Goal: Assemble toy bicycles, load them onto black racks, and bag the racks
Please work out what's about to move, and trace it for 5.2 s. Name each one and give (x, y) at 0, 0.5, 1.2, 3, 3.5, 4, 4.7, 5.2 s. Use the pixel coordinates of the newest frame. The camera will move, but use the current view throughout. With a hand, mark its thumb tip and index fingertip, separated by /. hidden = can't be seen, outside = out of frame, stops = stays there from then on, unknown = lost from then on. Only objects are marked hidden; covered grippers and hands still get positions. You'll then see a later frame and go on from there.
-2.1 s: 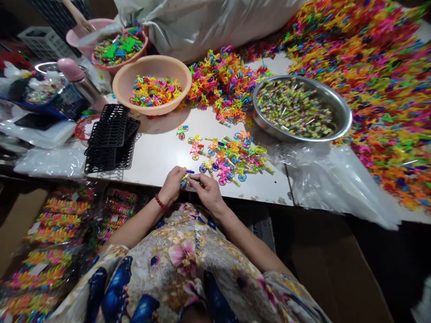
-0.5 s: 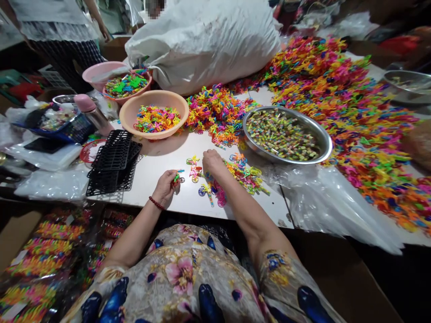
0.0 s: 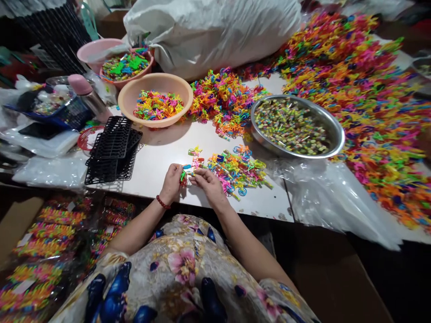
green toy bicycle with light blue wheel: (184, 173) (190, 178) (190, 180) (198, 168) hidden hidden hidden hidden
orange toy bicycle with red and yellow wheels: hidden hidden hidden (213, 133) (188, 147) (192, 167) (182, 171) (194, 178)
left hand: (183, 164)/(181, 170) (189, 169)/(185, 174) (191, 170)/(187, 178) (194, 147)/(193, 152) (185, 145)/(185, 149) (189, 162)/(191, 165) (183, 160)/(180, 165) (194, 168)/(190, 168)
right hand: (195, 175)/(196, 173) (198, 178)/(196, 176) (192, 183)/(188, 181) (212, 132)/(215, 133) (195, 149)/(194, 144) (199, 162)/(198, 167) (196, 171)/(192, 170) (197, 176)/(196, 174)

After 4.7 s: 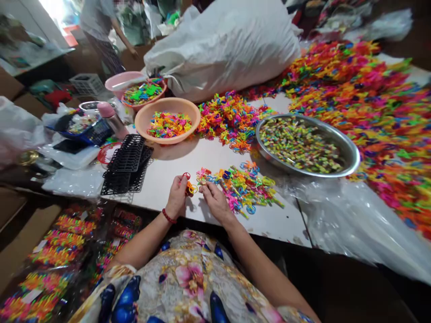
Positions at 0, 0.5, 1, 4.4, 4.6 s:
orange toy bicycle with red and yellow wheels: (189, 186) (199, 193) (199, 195) hidden hidden
left hand: (189, 175)/(187, 179) (199, 183)/(196, 183) (200, 184)/(196, 186) (193, 158)/(191, 159) (188, 155)/(186, 158)

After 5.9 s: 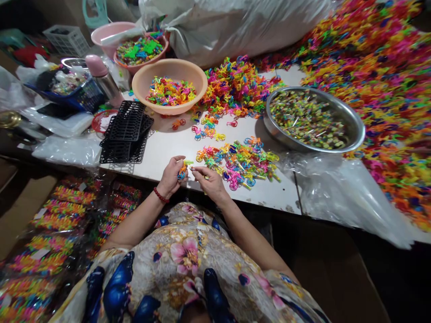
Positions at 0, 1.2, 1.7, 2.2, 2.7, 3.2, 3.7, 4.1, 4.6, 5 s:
orange toy bicycle with blue and lime wheels: (183, 170) (193, 174) (214, 164) hidden hidden hidden hidden hidden hidden hidden
orange toy bicycle with red wheels: (178, 124) (178, 124) (181, 122) (179, 132) (192, 163) (195, 167) (198, 170) (197, 170) (257, 142) hidden
pink toy bicycle with blue wheel: (199, 133) (199, 133) (199, 133) (199, 133) (199, 133) (199, 133) (199, 133) (199, 133) (191, 133) (185, 133)
handful of candy sticks: (199, 173) (203, 180) (217, 189) (211, 178) (211, 167) (212, 173) (212, 175) (208, 179) (246, 166) (219, 176)
left hand: (186, 159)/(184, 159) (192, 162)/(190, 162) (182, 126)/(182, 128) (186, 132)/(181, 131) (195, 154)/(192, 157) (195, 155)/(192, 158) (199, 158)/(195, 162) (200, 159)/(195, 163) unknown
right hand: (194, 171)/(191, 169) (195, 177)/(191, 172) (213, 171)/(210, 175) (204, 170)/(203, 168) (207, 161)/(206, 164) (205, 167)/(205, 168) (204, 170)/(202, 171) (199, 175)/(196, 174) (250, 157)/(257, 142) (214, 168)/(214, 164)

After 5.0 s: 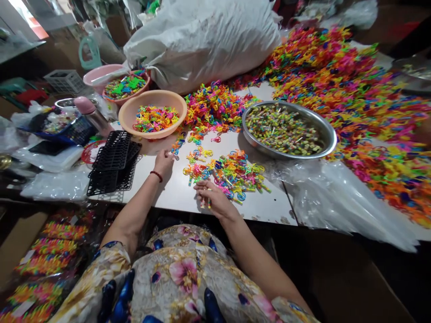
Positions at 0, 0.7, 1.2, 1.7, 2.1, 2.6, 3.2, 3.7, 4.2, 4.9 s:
pink toy bicycle with blue wheel: (172, 154) (169, 180) (173, 179) (175, 189) (179, 188) (179, 191) hidden hidden hidden hidden
peach toy bicycle with blue wheels: (178, 144) (178, 144) (178, 144) (178, 144) (178, 144) (178, 144) (169, 156) (173, 173) (177, 186) (181, 187)
handful of candy sticks: (204, 196) (185, 182) (188, 185) (190, 189) (193, 190) (190, 195) (193, 191) (194, 188) (190, 186) hidden
left hand: (173, 155)/(172, 153) (172, 171)/(175, 172) (170, 170)/(174, 170) (176, 174)/(175, 182) (179, 177)/(178, 186) (179, 177)/(177, 187) (171, 158)/(165, 157) (173, 171)/(173, 169) (178, 178)/(175, 177) (177, 177)/(176, 175)
right hand: (198, 189)/(199, 184) (182, 175)/(182, 171) (187, 187)/(177, 181) (185, 184)/(183, 184) (186, 184)/(184, 185) (183, 192)/(180, 193) (220, 176)/(222, 163) (192, 187)/(189, 180) (185, 186)/(183, 182) (182, 190)/(182, 192)

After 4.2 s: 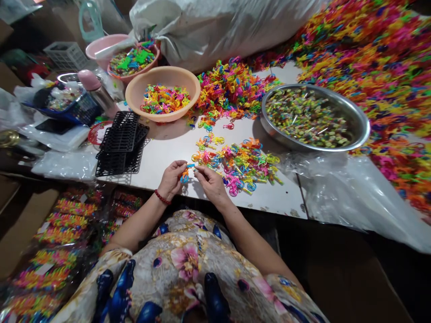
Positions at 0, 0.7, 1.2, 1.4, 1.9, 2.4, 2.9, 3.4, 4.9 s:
peach toy bicycle with blue wheels: (187, 172) (190, 173) (190, 176) (214, 167) hidden hidden hidden hidden hidden
lime toy bicycle with purple wheel: hidden hidden hidden hidden hidden hidden (195, 132) (190, 129) (191, 170)
handful of candy sticks: hidden hidden hidden hidden hidden hidden (282, 123) (289, 124) (200, 177)
left hand: (188, 164)/(185, 163) (187, 163)/(186, 161) (187, 165)/(186, 162) (188, 156)/(188, 155) (209, 142)/(206, 143) (194, 132)/(196, 124) (195, 133)/(194, 133) (193, 132)/(189, 130) (193, 169)/(190, 165)
right hand: (196, 172)/(193, 169) (192, 177)/(192, 178) (189, 182)/(186, 184) (212, 170)/(209, 169) (228, 157)/(226, 158) (283, 124)/(293, 116) (278, 122)/(281, 120) (286, 114)/(290, 111) (196, 180)/(189, 171)

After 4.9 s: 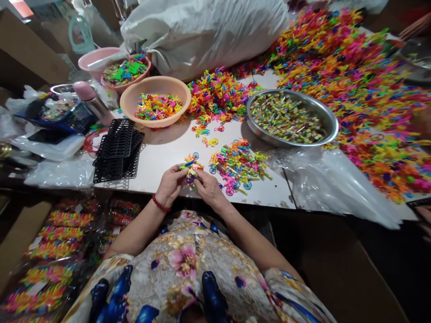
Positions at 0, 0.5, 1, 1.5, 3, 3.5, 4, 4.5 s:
lime toy bicycle with purple wheel: (188, 170) (187, 175) (192, 173) (195, 177) hidden hidden hidden hidden
green and yellow toy bicycle: (201, 131) (201, 131) (201, 131) (201, 131) (186, 144) (200, 160) (199, 158) (209, 171)
handful of candy sticks: (196, 177) (201, 178) (204, 180) (199, 184) (210, 171) (194, 174) (211, 155) (225, 171)
left hand: (189, 169)/(186, 166) (188, 164)/(185, 170) (194, 167)/(190, 175) (195, 169)/(190, 177) (186, 139)/(183, 137) (200, 160)/(198, 154) (195, 160)/(194, 157) (207, 174)/(207, 170)
right hand: (193, 179)/(186, 172) (193, 176)/(192, 177) (194, 179)/(192, 178) (194, 184)/(191, 185) (206, 168)/(206, 171) (195, 177)/(192, 173) (207, 156)/(205, 156) (223, 172)/(220, 170)

